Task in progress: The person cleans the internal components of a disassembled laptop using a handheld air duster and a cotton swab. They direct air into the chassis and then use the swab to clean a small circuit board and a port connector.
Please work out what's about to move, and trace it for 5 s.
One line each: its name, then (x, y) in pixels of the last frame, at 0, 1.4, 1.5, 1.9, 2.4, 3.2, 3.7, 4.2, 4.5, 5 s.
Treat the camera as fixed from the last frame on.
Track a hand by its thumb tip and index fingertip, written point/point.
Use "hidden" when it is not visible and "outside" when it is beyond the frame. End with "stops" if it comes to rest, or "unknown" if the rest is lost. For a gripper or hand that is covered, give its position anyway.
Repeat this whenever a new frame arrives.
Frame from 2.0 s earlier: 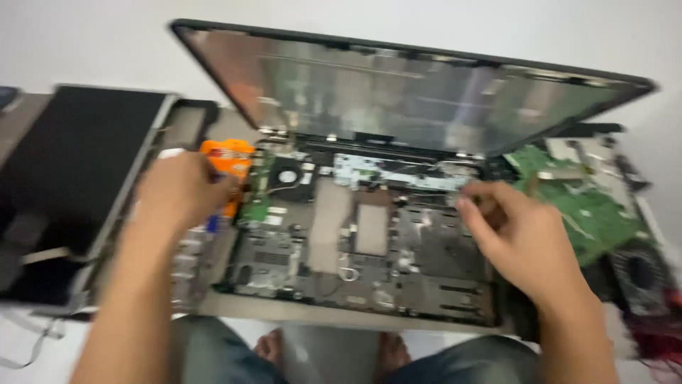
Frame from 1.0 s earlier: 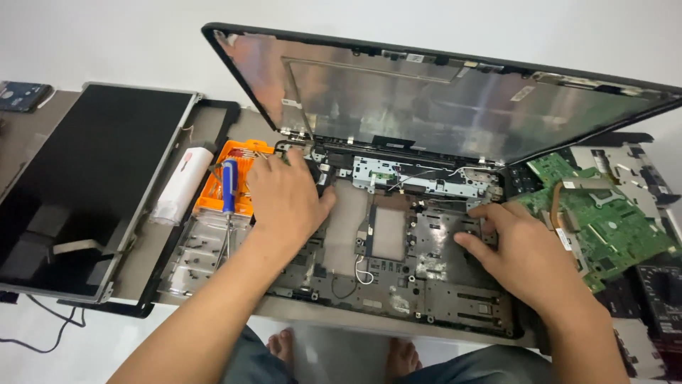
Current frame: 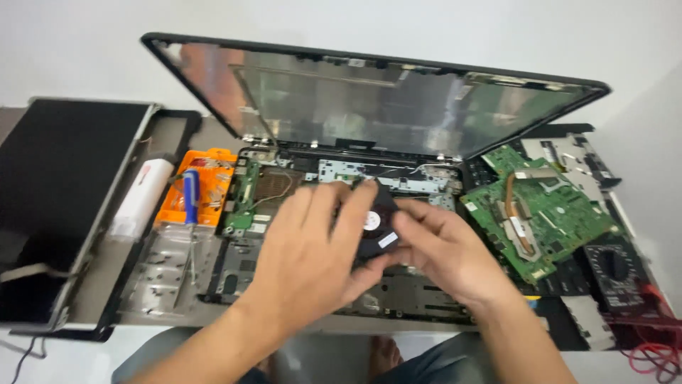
laptop cooling fan: (372, 221) (437, 205) (429, 207) (413, 207) (425, 196) (428, 201) (448, 185) (468, 187) (465, 182) (450, 186)
white handheld cleaning brush: (142, 198) (142, 198) (142, 198) (151, 176) (250, 160) (380, 207) (359, 196) (348, 186) (353, 198) (372, 203)
left hand: (391, 249)/(370, 186) (51, 189)/(61, 188) (74, 204)/(86, 206) (170, 203)/(128, 187) (231, 195)/(229, 145) (395, 232)/(367, 179) (383, 200)/(340, 164) (358, 197)/(315, 158) (366, 216)/(339, 179) (392, 220)/(367, 176)
right hand: (397, 219)/(383, 207) (446, 217)/(430, 189) (438, 214)/(426, 191) (425, 212)/(415, 193) (441, 206)/(442, 175) (436, 214)/(441, 180) (458, 210)/(468, 178) (473, 203)/(484, 181) (471, 203)/(486, 176) (470, 197)/(472, 194)

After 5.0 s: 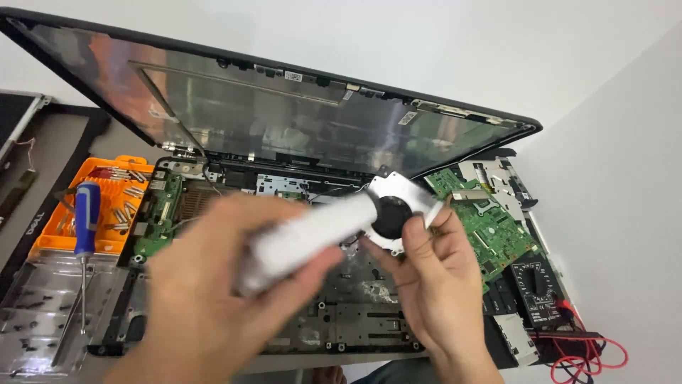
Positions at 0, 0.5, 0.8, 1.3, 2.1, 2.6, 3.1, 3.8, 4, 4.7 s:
laptop cooling fan: (395, 214) (385, 213) (384, 207) (385, 211) (344, 315) (343, 320) (328, 303) (324, 291) stops
white handheld cleaning brush: (309, 239) (330, 269) (339, 276) (325, 256) (148, 180) (176, 180) (142, 190) outside outside outside
small green port circuit board: (160, 219) (160, 219) (160, 219) (160, 219) (160, 219) (160, 219) (160, 219) (138, 228) (138, 225) (133, 231)
left hand: (331, 260)/(302, 210) (353, 297)/(354, 246) (364, 305)/(346, 230) (343, 285)/(318, 224) (184, 196)/(162, 162) (197, 197)/(182, 168) (153, 204)/(147, 179) outside outside outside
right hand: (415, 227)/(417, 222) (424, 220)/(414, 239) (418, 229)/(416, 237) (417, 230)/(419, 239) (356, 250)/(332, 262) (344, 262)/(340, 312) (316, 266)/(316, 277) (132, 232)/(164, 239) (153, 229)/(156, 234) (133, 235)/(149, 229)

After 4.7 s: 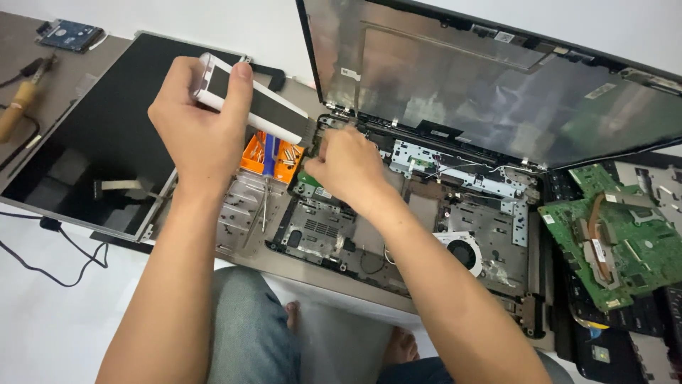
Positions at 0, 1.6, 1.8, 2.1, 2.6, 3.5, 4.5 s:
white handheld cleaning brush: (253, 101) (328, 107) (328, 110) (323, 112) (322, 110) (335, 112) (281, 86)
small green port circuit board: (313, 162) hidden hidden (592, 216) (592, 216) (592, 216) hidden
thin grey laptop cable: (381, 146) (381, 146) (381, 146) (366, 140) (379, 125) (393, 135) (387, 135)
left hand: (241, 65)/(219, 98) (343, 122)/(322, 103) (347, 126)/(321, 110) (334, 123)/(320, 98) (330, 121)/(319, 98) (349, 130)/(333, 102) (295, 83)/(269, 75)

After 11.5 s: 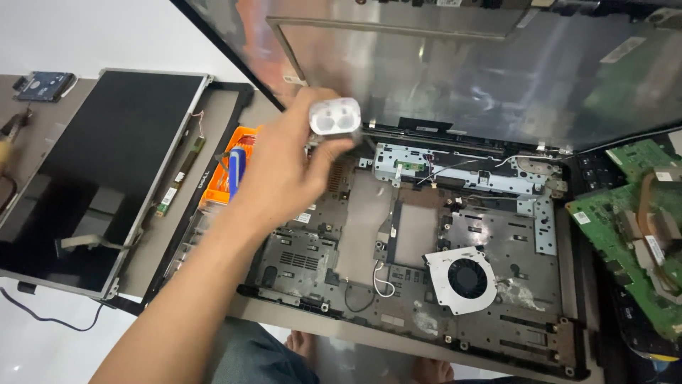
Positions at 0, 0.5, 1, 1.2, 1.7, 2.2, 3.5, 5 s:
white handheld cleaning brush: (336, 122) (339, 121) (290, 156) (296, 164) (362, 113) (370, 123) (347, 217) (364, 273)
left hand: (350, 139)/(342, 111) (350, 141)/(343, 111) (281, 138)/(278, 133) (285, 153)/(287, 127) (371, 133)/(366, 99) (368, 143)/(370, 112) (326, 184)/(339, 197) (142, 252)/(152, 237)

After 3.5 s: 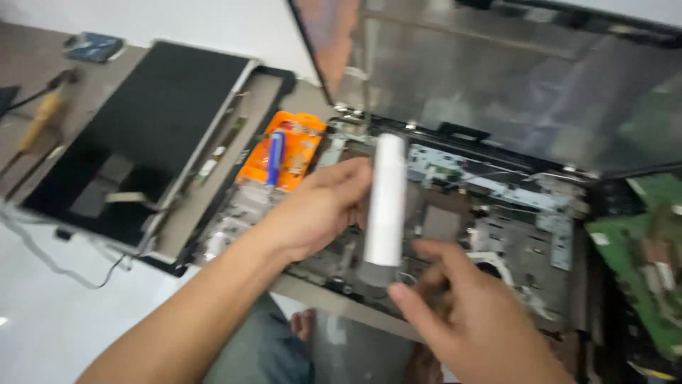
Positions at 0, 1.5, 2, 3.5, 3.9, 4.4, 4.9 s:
white handheld cleaning brush: (386, 205) (394, 258) (388, 253) stops
pink-handled cleaning swab: hidden hidden (295, 88) hidden hidden (272, 124) (471, 241)
left hand: (371, 172)/(379, 185) (189, 212)/(198, 200) (188, 276)/(177, 234) (311, 99)/(311, 104) (313, 77)/(315, 83) (247, 139)/(263, 141) (480, 280)/(498, 223)
right hand: (379, 307)/(386, 260) (390, 261)/(410, 213) (352, 323)/(355, 270) (349, 317)/(362, 285) (372, 308)/(382, 286) (377, 314)/(378, 288) (525, 242)/(493, 234)

